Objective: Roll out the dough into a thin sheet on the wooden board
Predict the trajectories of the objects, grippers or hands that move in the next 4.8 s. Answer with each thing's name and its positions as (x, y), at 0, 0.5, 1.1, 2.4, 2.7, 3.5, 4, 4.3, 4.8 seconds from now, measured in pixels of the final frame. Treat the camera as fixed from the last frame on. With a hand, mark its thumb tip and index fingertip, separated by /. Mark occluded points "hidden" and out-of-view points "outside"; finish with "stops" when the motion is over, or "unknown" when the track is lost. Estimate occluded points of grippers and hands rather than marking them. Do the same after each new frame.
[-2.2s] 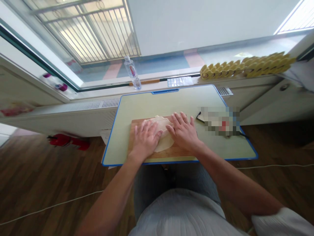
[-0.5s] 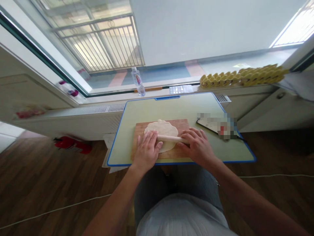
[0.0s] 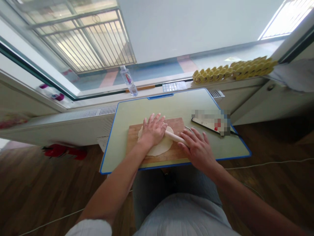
wooden rolling pin: (169, 134) (175, 130) (169, 137) (177, 133) (172, 136) (171, 126) (169, 129) (167, 136) (163, 144)
left hand: (166, 125)/(164, 117) (174, 115)/(173, 110) (164, 129)/(166, 121) (179, 119)/(179, 114) (169, 127)/(169, 120) (168, 116)/(167, 112) (166, 126)/(165, 119) (163, 137)/(162, 128) (158, 147)/(159, 138)
right hand: (181, 143)/(179, 135) (184, 138)/(184, 130) (178, 151)/(175, 139) (183, 142)/(181, 134) (180, 144)/(177, 137) (179, 129)/(178, 123) (179, 136)/(176, 128) (178, 144)/(175, 134) (178, 153)/(172, 142)

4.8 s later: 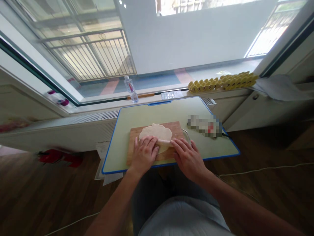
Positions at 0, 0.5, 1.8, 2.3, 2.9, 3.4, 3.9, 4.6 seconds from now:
wooden rolling pin: (162, 142) (162, 141) (175, 128) (166, 119) stops
left hand: (158, 147)/(158, 139) (156, 145)/(155, 140) (152, 123)/(150, 121) (153, 127)/(152, 125) (153, 131)/(151, 127) (150, 128)/(149, 129) (140, 150)/(148, 146) (148, 150)/(150, 144)
right hand: (175, 152)/(171, 142) (174, 142)/(172, 138) (184, 136)/(183, 132) (172, 120)/(169, 120) (160, 134)/(161, 137) (162, 124)/(166, 129) (176, 145)/(170, 144) (170, 119)/(168, 118)

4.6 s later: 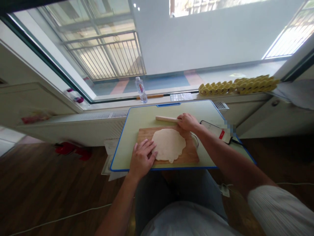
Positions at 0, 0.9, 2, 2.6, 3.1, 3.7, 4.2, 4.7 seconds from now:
wooden rolling pin: (173, 120) (167, 135) (168, 138) (169, 142) (168, 141) (171, 142) (170, 143) (172, 147)
left hand: (156, 151)/(157, 145) (156, 122)/(157, 120) (159, 127)/(161, 122) (156, 134)/(158, 127) (158, 130)/(159, 121) (162, 132)/(163, 125) (161, 134)/(162, 127) (161, 143)/(162, 135)
right hand: (178, 122)/(177, 120) (177, 139)/(176, 137) (182, 138)/(182, 132) (182, 147)/(183, 135) (181, 143)/(183, 134) (179, 142)/(183, 132) (179, 144)/(182, 134) (179, 154)/(183, 139)

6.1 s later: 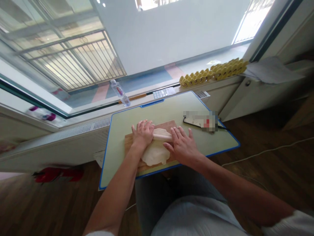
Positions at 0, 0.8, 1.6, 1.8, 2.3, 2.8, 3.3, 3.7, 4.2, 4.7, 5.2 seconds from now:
wooden rolling pin: (161, 137) (164, 137) (164, 138) (162, 141) (163, 135) (164, 135) (163, 141) (163, 134) (162, 135) (162, 130) (163, 138)
left hand: (152, 126)/(152, 122) (157, 127)/(156, 121) (156, 130)/(157, 125) (155, 138)/(156, 130) (157, 128)/(157, 123) (156, 128)/(156, 122) (155, 138)/(155, 132) (155, 129)/(155, 124) (155, 131)/(155, 126) (156, 122)/(155, 118) (154, 136)/(155, 130)
right hand: (165, 142)/(171, 129) (166, 140)/(171, 128) (166, 142)/(170, 129) (166, 151)/(169, 135) (166, 136)/(170, 126) (165, 136)/(170, 125) (165, 150)/(169, 133) (165, 135)/(169, 124) (166, 137)/(169, 126) (166, 129)/(169, 120) (166, 151)/(169, 134)

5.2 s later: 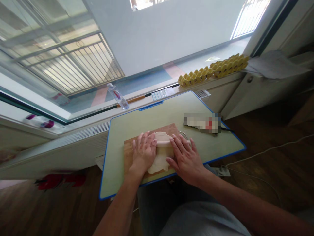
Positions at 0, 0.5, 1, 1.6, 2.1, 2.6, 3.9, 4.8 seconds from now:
wooden rolling pin: (164, 143) (163, 132) (166, 142) (163, 132) (166, 139) (164, 131) stops
left hand: (154, 142)/(154, 134) (156, 123)/(156, 119) (155, 141)/(152, 133) (156, 123)/(154, 121) (157, 141)/(153, 132) unknown
right hand: (167, 157)/(169, 139) (165, 133)/(169, 121) (166, 165)/(170, 142) (162, 137)/(168, 122) (166, 156)/(170, 136) (161, 136)/(167, 122) (161, 137)/(167, 122) (161, 138)/(165, 123)

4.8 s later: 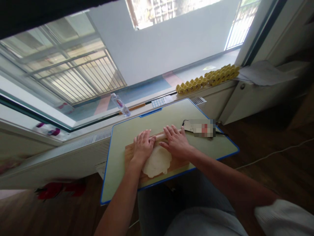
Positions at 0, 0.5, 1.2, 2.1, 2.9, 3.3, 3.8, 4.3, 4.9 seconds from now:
wooden rolling pin: (161, 136) (158, 138) (150, 149) (154, 151) (154, 150) (150, 144) (149, 142) (153, 149) (151, 143)
left hand: (153, 137)/(150, 131) (154, 144)/(152, 140) (149, 154)/(142, 145) (151, 158)/(143, 148) (145, 150)/(141, 143) (141, 144)/(140, 138) (139, 140)/(140, 136) (143, 148)/(142, 141) (141, 142)/(141, 136)
right hand: (159, 142)/(164, 129) (163, 142)/(164, 134) (152, 144)/(153, 134) (158, 152)/(159, 138) (158, 148)/(158, 139) (151, 138)/(154, 130) (150, 135)/(152, 129) (156, 143)/(157, 134) (152, 136)/(154, 130)

